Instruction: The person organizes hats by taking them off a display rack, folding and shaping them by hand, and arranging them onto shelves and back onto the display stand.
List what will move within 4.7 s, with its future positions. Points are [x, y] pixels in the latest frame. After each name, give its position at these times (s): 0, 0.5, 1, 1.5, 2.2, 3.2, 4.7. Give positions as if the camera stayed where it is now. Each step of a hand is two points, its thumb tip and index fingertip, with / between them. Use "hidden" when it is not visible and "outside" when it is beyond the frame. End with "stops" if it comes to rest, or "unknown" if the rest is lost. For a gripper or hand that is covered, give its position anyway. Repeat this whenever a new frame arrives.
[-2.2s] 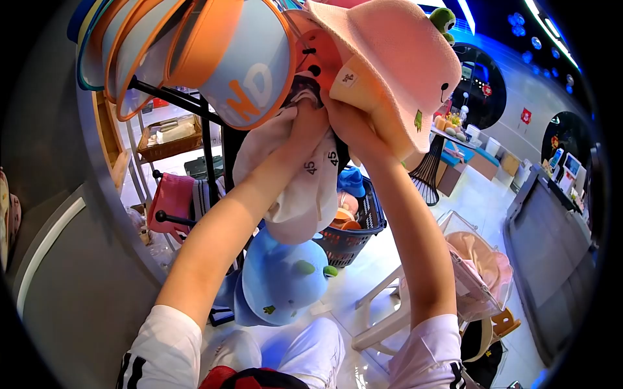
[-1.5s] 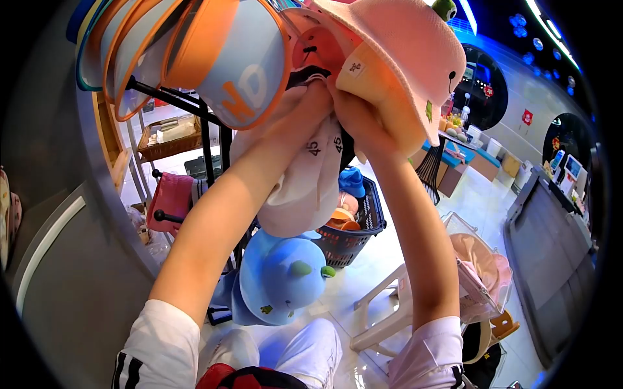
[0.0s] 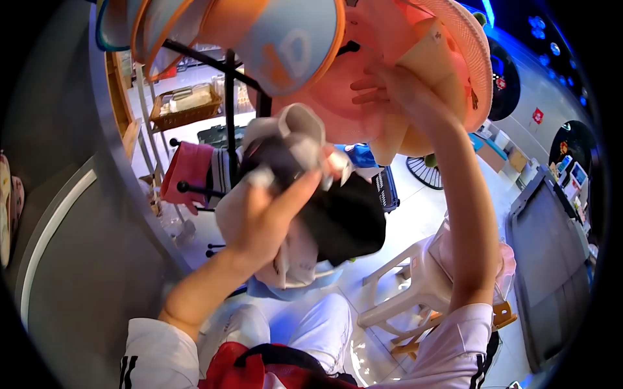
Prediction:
black hat display rack: [232, 136] [232, 136] [235, 195] [248, 194] [286, 211] [301, 189] [301, 189]
cream baseball cap: [273, 238] [110, 305] [142, 302] [158, 287] [158, 264] [274, 327] [284, 248]
navy baseball cap: [273, 160] [149, 278] [113, 322] [123, 303] [137, 284] [203, 306] [224, 303]
black baseball cap with C logo: [343, 219] [161, 376] [152, 343] [161, 328] [175, 294] [183, 343] [222, 347]
cream baseball cap: hidden hidden [126, 355] [120, 323] [158, 323] hidden [185, 300]
white baseball cap with LA logo: hidden hidden [110, 344] [112, 316] [129, 310] [153, 294] [177, 295]
left hand: [314, 174]/[322, 156] [116, 365]/[105, 341] [122, 333]/[121, 315] [136, 315]/[139, 305] [158, 294]/[157, 271] [169, 308]/[176, 309] [217, 325]/[222, 323]
right hand: [369, 66]/[364, 73] [304, 136]/[306, 125] [237, 198]/[244, 186] [255, 195]/[259, 193] [296, 192]/[298, 193] [257, 299]/[249, 287] [231, 325]/[223, 299]

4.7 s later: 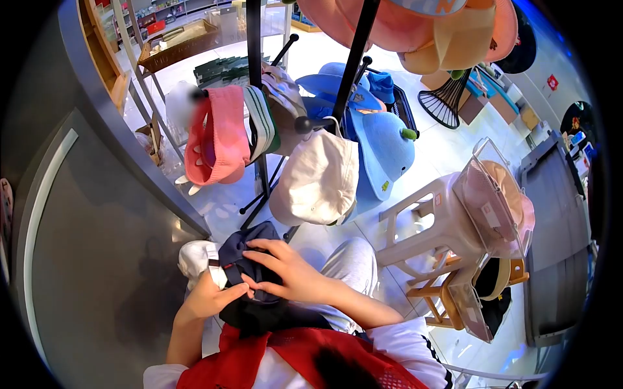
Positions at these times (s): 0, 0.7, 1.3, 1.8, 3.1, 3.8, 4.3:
black hat display rack: [336, 109] [336, 109] [336, 109] [336, 109] [291, 103] [261, 91] [252, 83]
cream baseball cap: [316, 180] [316, 180] [308, 183] [276, 206] [265, 278] [240, 279] [230, 299]
navy baseball cap: [251, 258] [269, 293] [245, 265] [207, 227] [213, 254] [181, 260] [174, 281]
black baseball cap with C logo: [255, 313] [236, 327] [237, 317] [240, 280] [238, 324] [208, 319] hidden
white baseball cap with LA logo: [193, 258] [196, 258] [185, 272] [171, 268] [167, 293] [151, 294] [144, 312]
left hand: [245, 287]/[251, 283] [238, 297]/[236, 284] [198, 279]/[212, 271] [206, 264]/[216, 238] [210, 295]/[204, 280] [189, 296]/[186, 284] [176, 318]/[172, 296]
right hand: [262, 284]/[250, 253] [272, 273]/[262, 252] [331, 154]/[338, 144] [298, 175]/[293, 158] [222, 97]/[229, 102] [184, 79]/[190, 82] [185, 75]/[192, 71]

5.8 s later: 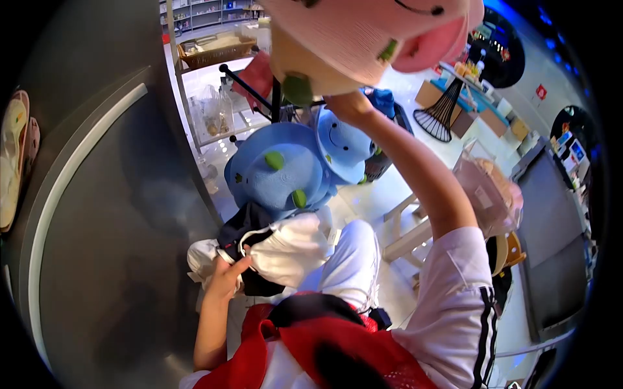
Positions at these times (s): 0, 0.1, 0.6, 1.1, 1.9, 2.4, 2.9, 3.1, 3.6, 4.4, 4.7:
black hat display rack: [282, 112] [284, 103] [276, 100] [302, 88] [305, 76] [327, 77] [335, 88] stops
cream baseball cap: [290, 250] [293, 246] [275, 258] [292, 270] [322, 256] [341, 250] [382, 252] [388, 249] [421, 187] [361, 150] [359, 157]
navy baseball cap: [243, 226] [240, 227] [226, 237] [244, 245] [280, 240] [304, 225] [342, 206] [347, 206] [341, 219] [299, 221] [306, 225]
black baseball cap with C logo: [261, 282] [260, 282] [246, 295] hidden hidden hidden hidden [344, 264] [354, 263] [324, 266] [325, 272]
cream baseball cap: hidden hidden hidden hidden hidden hidden [290, 215] [303, 216] [301, 238] [296, 285] [297, 293]
white baseball cap with LA logo: [202, 261] [201, 259] [188, 273] [198, 278] [235, 279] [248, 261] [281, 221] [293, 222] [292, 225] [245, 220] [251, 234]
left hand: [249, 259]/[244, 241] [250, 259]/[244, 242] [233, 274]/[228, 257] [241, 284]/[233, 262] [273, 281]/[266, 264] [296, 268]/[292, 250] [342, 254]/[336, 239] [357, 245]/[350, 226] [329, 249]/[330, 242] [270, 268]/[277, 250] [275, 269]/[279, 252]
right hand: [328, 96]/[327, 86] [328, 93]/[325, 84] [305, 104]/[307, 103] [269, 121]/[268, 115] [328, 78]/[327, 90] [345, 87]/[341, 98] [372, 137]/[381, 122] [365, 235]/[353, 225] [407, 176]/[400, 168] [346, 99]/[340, 101] [375, 156]/[364, 154]

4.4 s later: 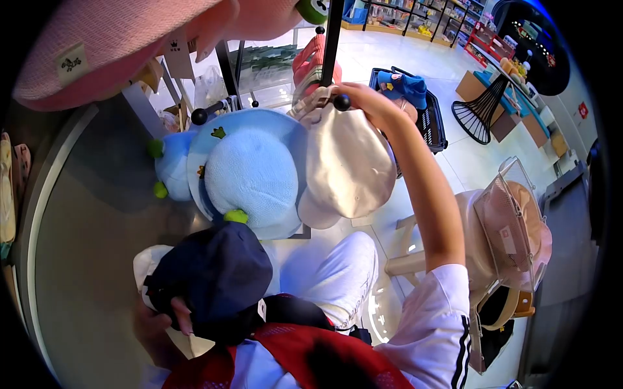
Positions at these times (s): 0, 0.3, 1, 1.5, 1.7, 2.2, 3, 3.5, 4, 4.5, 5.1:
navy baseball cap: [216, 270] [228, 274] [275, 287] [305, 309] [322, 313] [335, 310] [348, 174] [344, 182] [344, 182] hidden hidden
black baseball cap with C logo: [232, 326] [235, 330] [272, 334] [262, 340] [269, 332] [265, 316] [253, 301] [288, 341] [327, 278] [353, 175] [332, 160]
cream baseball cap: [190, 340] [196, 344] [216, 280] [240, 275] [232, 278] [225, 275] [213, 272] [249, 275] [247, 297] [243, 302] [261, 293]
white baseball cap with LA logo: [151, 267] [162, 278] [203, 285] [224, 275] [216, 282] [208, 275] [195, 272] [235, 269] [199, 280] [198, 288] [222, 276]
left hand: [168, 318]/[181, 301] [180, 316]/[190, 299] [258, 319]/[267, 315] [273, 311]/[275, 302] [272, 314]/[278, 310] [246, 309]/[253, 306] [233, 303]/[243, 299] [267, 326]/[281, 331] [213, 288]/[231, 289] [206, 293]/[221, 298] [226, 277]/[254, 279]
right hand: [332, 92]/[326, 94] [371, 172]/[359, 166] [379, 202]/[385, 193] [319, 296]/[303, 282] [323, 306]/[317, 298] [379, 289]/[395, 273] [355, 120]/[363, 119] [287, 304]/[275, 292] [363, 186]/[365, 180] [359, 105]/[361, 109] [363, 161]/[362, 158]

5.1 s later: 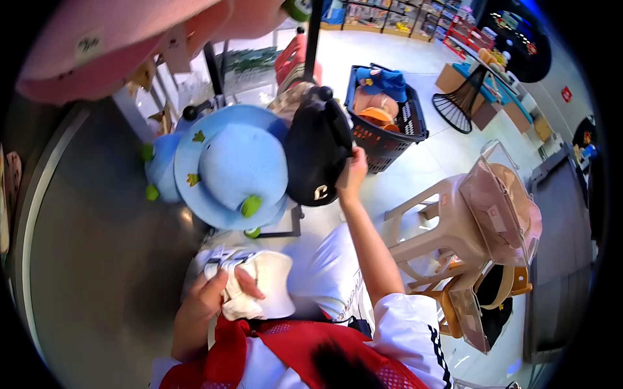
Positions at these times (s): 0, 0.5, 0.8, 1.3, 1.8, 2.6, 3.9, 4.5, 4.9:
black baseball cap with C logo: [317, 151] [329, 109] [329, 109] [329, 109] [329, 109] [329, 109] hidden hidden hidden
cream baseball cap: [258, 284] [273, 289] [290, 299] [333, 165] [376, 155] stops
white baseball cap with LA logo: [219, 267] [233, 281] [242, 279] [262, 274] [260, 280] [334, 278] [313, 169] [312, 176] [315, 171]
left hand: [223, 268]/[250, 270] [257, 265]/[278, 241] unknown
right hand: [347, 151]/[346, 149] [294, 265]/[295, 258] [295, 275]/[299, 268] [320, 79]/[322, 88] [377, 174]/[372, 179] [396, 229]/[363, 251] [311, 212]/[339, 175] [306, 172]/[307, 154] [376, 176]/[376, 164]

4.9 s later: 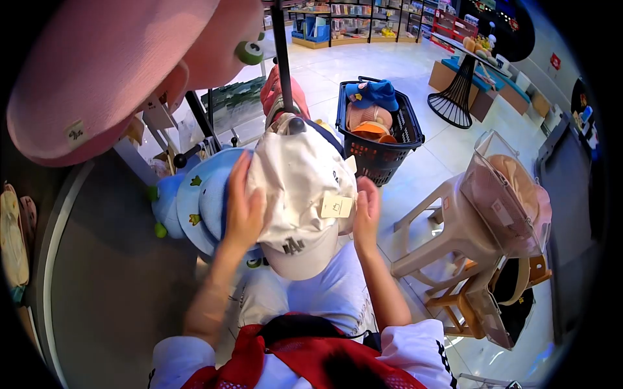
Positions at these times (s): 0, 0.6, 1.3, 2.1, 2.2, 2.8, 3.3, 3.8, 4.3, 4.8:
black hat display rack: [288, 97] [288, 97] [288, 97] [288, 97] [288, 97] [288, 97] [284, 103] [294, 101] [287, 145] [298, 119]
cream baseball cap: [346, 185] [353, 192] [341, 188] [347, 177] [335, 167] [335, 167] [335, 167] [335, 167] hidden hidden
white baseball cap with LA logo: [297, 199] [275, 198] [274, 192] [283, 187] [284, 193] [283, 186] [252, 206] [252, 206] [252, 206] hidden
left hand: [264, 189]/[249, 160] [238, 230]/[234, 218] [241, 216]/[239, 206] [253, 222]/[238, 212] [249, 241]/[229, 230] [285, 229]/[254, 207] [211, 221]/[174, 212] [234, 149]/[225, 140] [342, 136]/[343, 124] [390, 111]/[394, 104]
right hand: [363, 193]/[362, 181] [351, 207]/[350, 207] [343, 212]/[342, 211] [351, 184]/[343, 183] [379, 186]/[374, 184] [297, 191]/[292, 164] [302, 101]/[287, 117] [331, 85]/[333, 102] [372, 65]/[367, 71] [403, 73]/[394, 77]

